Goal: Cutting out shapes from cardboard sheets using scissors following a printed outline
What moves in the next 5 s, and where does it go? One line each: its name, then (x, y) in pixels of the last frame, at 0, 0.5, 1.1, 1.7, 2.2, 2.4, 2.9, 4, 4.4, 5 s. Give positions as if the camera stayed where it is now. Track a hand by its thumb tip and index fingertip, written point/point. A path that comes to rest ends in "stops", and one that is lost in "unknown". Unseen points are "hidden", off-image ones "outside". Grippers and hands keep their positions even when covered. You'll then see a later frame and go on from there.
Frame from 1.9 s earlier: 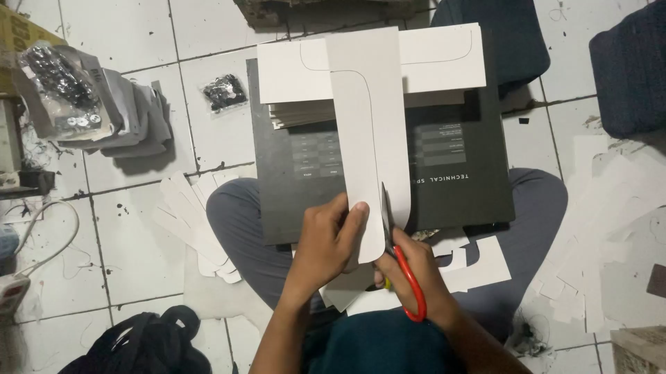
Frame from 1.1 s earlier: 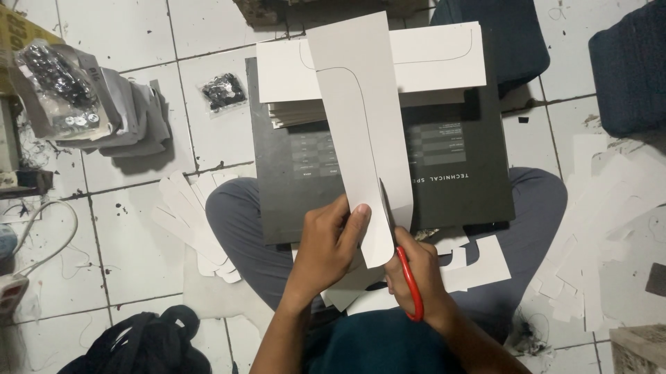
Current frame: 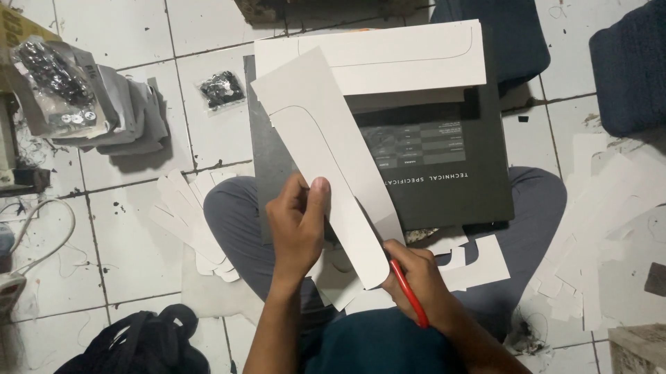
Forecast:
scissors with red and yellow handles: (390, 257) (395, 250) (396, 251) (394, 249) (394, 250) (395, 250) (387, 250) (401, 240) stops
white cardboard sheet with printed outline: (329, 171) (357, 198) (358, 198) (369, 232) (369, 232) (368, 232) (366, 250) (379, 267) (374, 267) (356, 266)
left hand: (323, 182)/(317, 210) (348, 202)/(345, 224) (349, 203)/(347, 226) (347, 204)/(347, 223) (349, 202)/(348, 225) (349, 203)/(351, 222) (342, 195)/(337, 222) (372, 210)/(366, 231) (374, 210)/(366, 231) (369, 211)/(363, 229)
right hand: (375, 272)/(374, 259) (371, 273)/(375, 255) (370, 268)/(378, 259) (383, 260)/(377, 248) (378, 259)/(379, 256) (378, 258)/(379, 257) (374, 261)/(368, 252) (393, 249)/(383, 236) (392, 248)/(388, 257) (389, 249)/(381, 259)

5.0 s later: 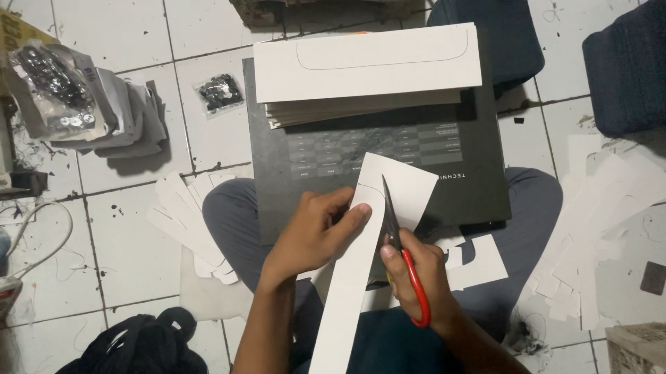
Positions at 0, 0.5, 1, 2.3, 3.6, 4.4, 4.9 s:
scissors with red and yellow handles: (398, 242) (424, 226) (421, 222) (412, 227) (411, 229) (405, 234) (403, 237)
white cardboard sheet with printed outline: (356, 265) (391, 215) (372, 203) (353, 254) (342, 259) (321, 250) (307, 249)
left hand: (368, 210)/(362, 228) (386, 246)/(384, 209) (373, 240)/(372, 224) (390, 216)/(390, 230) (385, 217)/(386, 234) (374, 214)/(366, 229) (364, 214)/(353, 235)
right hand: (388, 248)/(380, 259) (415, 231)/(400, 240) (416, 225)/(390, 223) (404, 232)/(383, 226) (404, 235)/(385, 236) (397, 234)/(381, 242) (396, 237)/(380, 247)

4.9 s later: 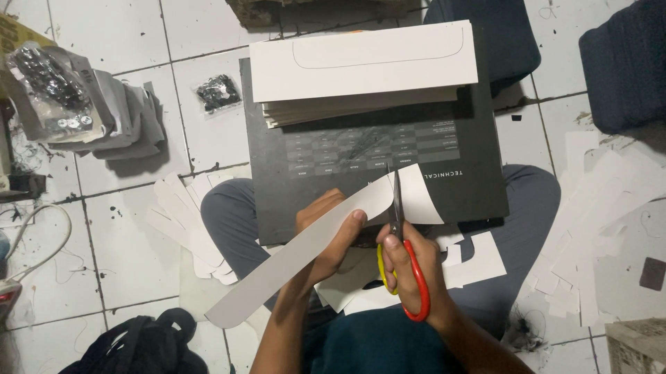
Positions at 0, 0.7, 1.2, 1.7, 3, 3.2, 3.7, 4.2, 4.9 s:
scissors with red and yellow handles: (400, 237) (400, 240) (401, 242) (402, 243) (404, 240) (417, 230) (386, 236) (349, 247) (400, 237)
white cardboard sheet with printed outline: (304, 249) (295, 247) (289, 248) (294, 250) (291, 243) (294, 238) (328, 154) (148, 224) hidden
U-shaped white cardboard offcut: hidden hidden hidden hidden (393, 208) (393, 208) (393, 208) (393, 208) (361, 231)
left hand: (361, 213)/(350, 235) (355, 214)/(341, 235) (353, 216)/(343, 235) (356, 218)/(346, 238) (355, 219)/(346, 235) (358, 226)/(353, 235) (339, 213)/(345, 215) (173, 258)/(195, 265) (358, 236)/(351, 216)
right hand: (393, 237)/(378, 247) (392, 243)/(380, 254) (392, 246)/(382, 255) (390, 243)/(383, 250) (394, 242)/(388, 254) (409, 234)/(394, 226) (370, 240)/(371, 247) (335, 254)/(333, 263) (385, 244)/(377, 241)

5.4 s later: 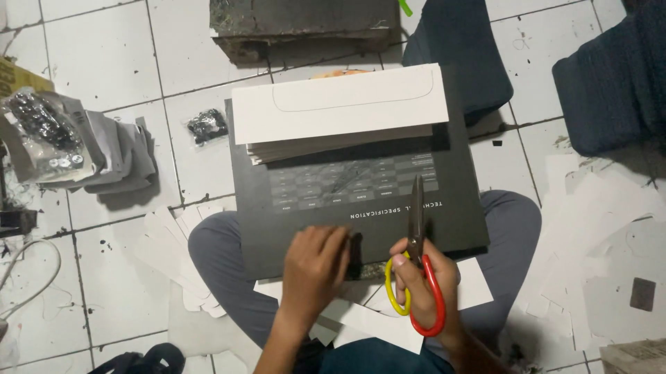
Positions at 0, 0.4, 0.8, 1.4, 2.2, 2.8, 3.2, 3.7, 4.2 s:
scissors with red and yellow handles: (415, 253) (402, 246) (401, 241) (420, 210) (432, 218) (427, 226) (427, 229) (397, 250) (394, 251)
white cardboard sheet with printed outline: (340, 104) (340, 104) (336, 111) (367, 266) (286, 311) (309, 204) (296, 222) (304, 223) (300, 230)
white cardboard sheet with printed outline: hidden hidden hidden (412, 267) (343, 204) stops
left hand: (344, 245)/(345, 226) (346, 141)/(336, 107) (331, 138)/(330, 121) (303, 241)/(312, 227) (295, 265)/(295, 259) (332, 246)/(326, 234) (336, 219)/(348, 223) (355, 226)/(359, 224) (353, 232)/(357, 224)
right hand: (400, 261)/(392, 255) (385, 253)/(379, 251) (386, 248)/(380, 248) (413, 217)/(395, 217) (428, 219)/(413, 210) (411, 229)/(408, 239) (432, 232)/(405, 217) (386, 259)/(372, 245) (382, 260)/(368, 246)

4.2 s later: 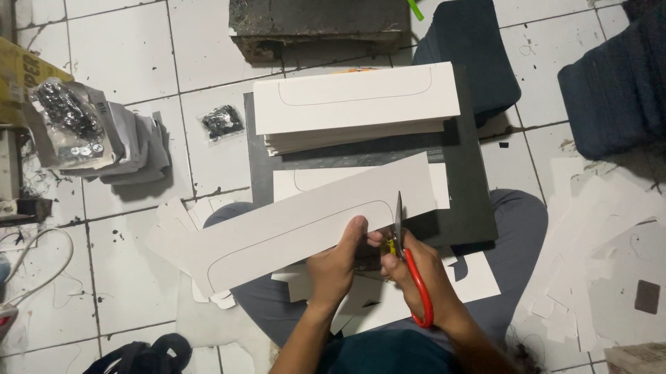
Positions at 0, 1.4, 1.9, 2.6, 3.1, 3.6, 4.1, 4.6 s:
scissors with red and yellow handles: (401, 247) (399, 247) (396, 249) (386, 253) (383, 252) (385, 252) (385, 253) (370, 257)
white cardboard sheet with printed outline: (310, 224) (310, 225) (306, 221) (312, 195) (298, 197) (298, 194) (298, 184) (277, 166)
left hand: (361, 228)/(365, 222) (359, 227)/(361, 219) (354, 223)/(359, 225) (358, 220)/(365, 241) (359, 220)/(363, 241) (359, 220)/(360, 248) (355, 218)/(350, 252) (339, 208)/(327, 236)
right hand: (389, 255)/(375, 243) (391, 252)/(376, 248) (389, 254)/(376, 258) (377, 257)/(361, 254) (378, 253)/(361, 255) (379, 255)/(366, 263) (380, 258)/(370, 278) (371, 261)/(348, 263)

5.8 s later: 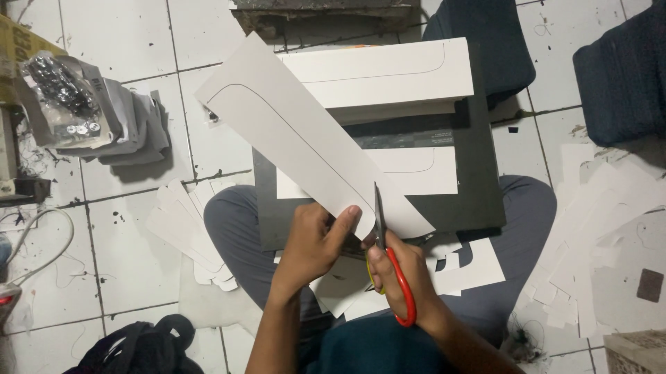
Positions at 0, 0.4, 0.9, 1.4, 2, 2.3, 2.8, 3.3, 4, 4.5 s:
scissors with red and yellow handles: (383, 245) (379, 248) (375, 251) (375, 253) (376, 252) (376, 253) (382, 251) (390, 254) stops
white cardboard sheet with printed outline: (310, 145) (313, 140) (317, 140) (324, 144) (324, 145) (325, 144) (351, 161) (354, 170) (354, 175) (349, 191)
left hand: (357, 211)/(340, 242) (354, 213)/(334, 239) (348, 217)/(328, 240) (346, 220)/(330, 241) (344, 219)/(316, 237) (345, 214)/(330, 235) (349, 202)/(350, 221) (356, 210)/(354, 232) (358, 212)/(356, 236) (345, 202)/(333, 231)
right hand: (376, 249)/(362, 253) (374, 252)/(362, 259) (372, 256)/(361, 267) (369, 260)/(361, 270) (370, 258)/(366, 273) (370, 258)/(368, 273) (370, 258)/(369, 270) (382, 264)/(378, 268) (386, 266)/(382, 268) (388, 274)/(374, 261)

